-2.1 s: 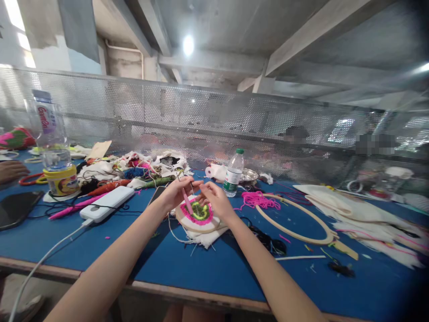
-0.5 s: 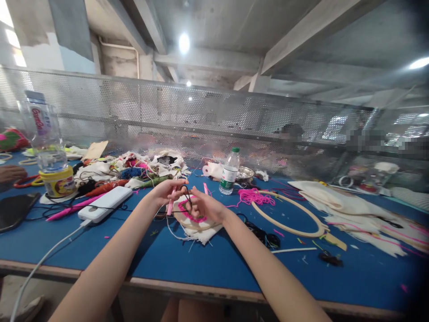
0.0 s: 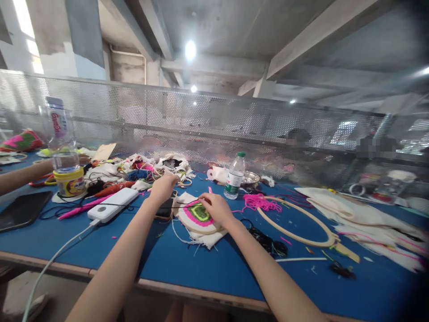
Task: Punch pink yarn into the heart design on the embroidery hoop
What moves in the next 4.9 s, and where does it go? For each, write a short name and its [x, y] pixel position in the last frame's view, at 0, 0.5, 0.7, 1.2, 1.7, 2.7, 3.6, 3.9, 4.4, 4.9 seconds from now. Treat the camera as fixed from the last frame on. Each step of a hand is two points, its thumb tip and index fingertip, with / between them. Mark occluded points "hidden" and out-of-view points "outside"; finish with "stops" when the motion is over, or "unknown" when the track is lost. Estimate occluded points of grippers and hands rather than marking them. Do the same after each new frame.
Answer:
black yarn: [188, 204] [196, 199] [195, 200] [193, 200] [193, 200] [200, 203] [200, 200] [197, 200] [205, 202] [206, 201]
left hand: [177, 181]/[179, 184] [191, 200]/[191, 203] [189, 195]/[189, 197] [166, 194]/[167, 192] [173, 191]/[170, 192] [182, 183]/[185, 183] [199, 196]/[200, 198] [203, 199]/[195, 204] [201, 202]/[195, 207] [202, 195]/[196, 201]
right hand: [201, 200]/[198, 202] [204, 200]/[201, 202] [205, 200]/[203, 202] [213, 197]/[211, 200] [215, 196]/[213, 198] [208, 200]/[207, 203] [205, 196]/[202, 199] [201, 199]/[198, 201] [215, 193]/[213, 196] [215, 199]/[213, 199]

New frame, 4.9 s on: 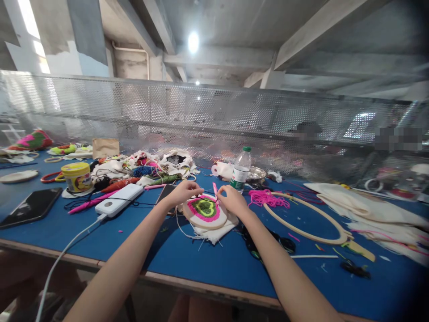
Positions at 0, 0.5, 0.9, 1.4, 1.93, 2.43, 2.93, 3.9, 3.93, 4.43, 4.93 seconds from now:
pink punch needle: [216, 192] [206, 192] [208, 192] [205, 191] [206, 192] [202, 188] [204, 189] [206, 191] [206, 192] [199, 190] [208, 192]
black yarn: [210, 196] [204, 194] [209, 198] [209, 201] [213, 202] [204, 199] [202, 197] [214, 203] [214, 202] [200, 195] [209, 205]
left hand: [205, 190]/[200, 196] [206, 188]/[202, 194] [204, 189]/[202, 191] [200, 187]/[199, 188] [197, 190]/[198, 193] [200, 190]/[200, 192] [201, 189]/[203, 188] [200, 191]/[201, 194] [200, 191]/[201, 195] [197, 189]/[203, 188] [196, 187]/[200, 189]
right hand: [219, 194]/[217, 194] [206, 191]/[204, 189] [208, 190]/[209, 191] [205, 189]/[207, 192] [209, 187]/[210, 189] [205, 196]/[212, 200] [201, 196]/[211, 199] [211, 190]/[213, 194] [210, 190]/[214, 194] [199, 196]/[199, 198] [210, 188]/[210, 192]

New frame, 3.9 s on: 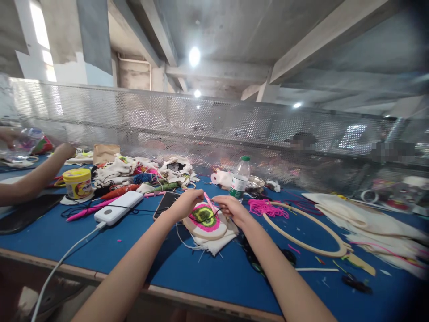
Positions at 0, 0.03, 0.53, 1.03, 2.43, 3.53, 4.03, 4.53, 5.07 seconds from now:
black yarn: [215, 212] [216, 211] [201, 204] [210, 214] [201, 205] [207, 215] stops
left hand: [201, 200]/[203, 203] [201, 200]/[203, 204] [198, 198]/[204, 197] [198, 195]/[202, 198] [196, 196]/[201, 195] [198, 195]/[202, 195] [199, 197]/[204, 196] [198, 199]/[202, 198] [198, 199]/[202, 200]
right hand: [212, 199]/[214, 203] [212, 199]/[215, 204] [201, 205]/[200, 208] [212, 197]/[211, 201] [206, 203]/[206, 207] [210, 196]/[211, 201] stops

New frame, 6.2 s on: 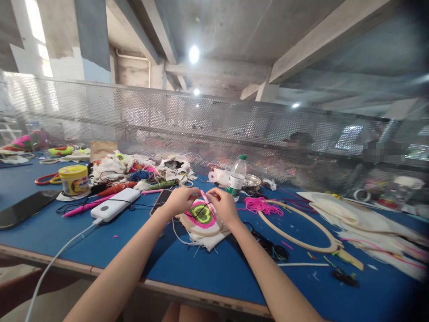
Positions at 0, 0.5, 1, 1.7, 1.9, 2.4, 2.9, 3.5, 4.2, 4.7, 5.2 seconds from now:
pink punch needle: [205, 199] [205, 198] [203, 195] [203, 196] [205, 200] [200, 195] [201, 193] [205, 195] [211, 197] [212, 205] [205, 203]
black yarn: [202, 209] [201, 210] [199, 205] [196, 204] [196, 205] [195, 205] [195, 206] [196, 204] [199, 186] [198, 189] [189, 182]
left hand: [196, 196]/[200, 197] [196, 198]/[200, 197] [195, 199]/[198, 195] [193, 199]/[194, 199] [193, 199]/[194, 200] [195, 199]/[195, 198] [195, 199]/[193, 204] [195, 200]/[196, 202] [195, 186]/[197, 186] [190, 181]/[191, 183] [174, 165]/[176, 166]
right hand: [208, 194]/[207, 199] [207, 196]/[207, 200] [200, 203]/[198, 206] [199, 204]/[199, 208] [201, 199]/[198, 200] [201, 199]/[195, 198] [203, 202]/[194, 200] [200, 200]/[195, 202] [205, 193]/[203, 196] [204, 202]/[205, 208] [199, 202]/[197, 203]

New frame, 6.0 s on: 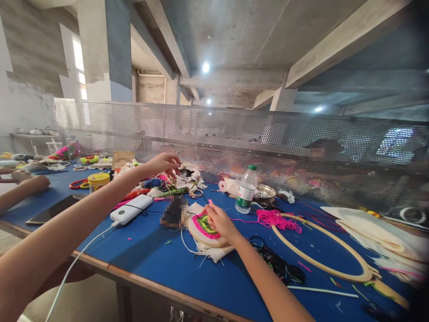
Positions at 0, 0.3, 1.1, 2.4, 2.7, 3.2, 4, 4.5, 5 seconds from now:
pink punch needle: [162, 199] [162, 199] hidden [163, 173] [165, 174] [166, 185] stops
black yarn: [197, 186] [204, 176] [204, 179] [203, 181] [201, 215] [198, 218] [199, 218] [200, 201] [201, 202]
left hand: [182, 168]/[182, 168] [196, 146]/[197, 146] [200, 148]/[201, 148] [168, 175]/[162, 178] [161, 173]/[168, 168] [162, 183]/[170, 181] [157, 181]/[162, 180] stops
right hand: [206, 206]/[204, 215] [213, 203]/[205, 202] [210, 205]/[206, 210] [215, 204]/[213, 210] [220, 204]/[218, 210] [219, 208]/[217, 215] [219, 208]/[216, 215] [221, 207]/[218, 213] [222, 206]/[219, 211]

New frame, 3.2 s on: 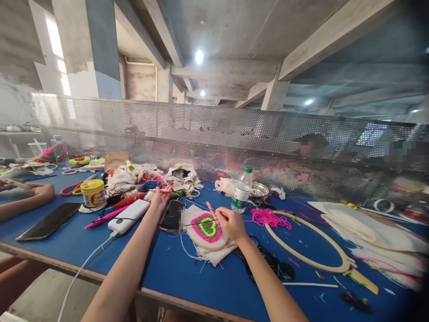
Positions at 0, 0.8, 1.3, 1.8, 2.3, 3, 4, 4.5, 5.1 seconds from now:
pink punch needle: [163, 191] [157, 189] [158, 188] [160, 189] [161, 188] [171, 188] [187, 192] [196, 200] [194, 197]
black yarn: [196, 222] [197, 222] [198, 204] [199, 206] [201, 216] [202, 215] [201, 219] [202, 216] [202, 213]
left hand: [159, 187]/[167, 184] [153, 185]/[159, 183] [154, 185]/[160, 183] [156, 184]/[162, 183] [159, 182]/[166, 183] [172, 183]/[174, 185] [184, 188]/[184, 188] [197, 198]/[198, 191] [194, 192]/[190, 192]
right hand: [217, 212]/[214, 219] [217, 213]/[214, 219] [219, 211]/[216, 217] [220, 210]/[217, 215] [221, 209]/[219, 214] [222, 206]/[219, 210] [219, 207]/[216, 212] [206, 215]/[204, 215] [209, 214]/[207, 213]

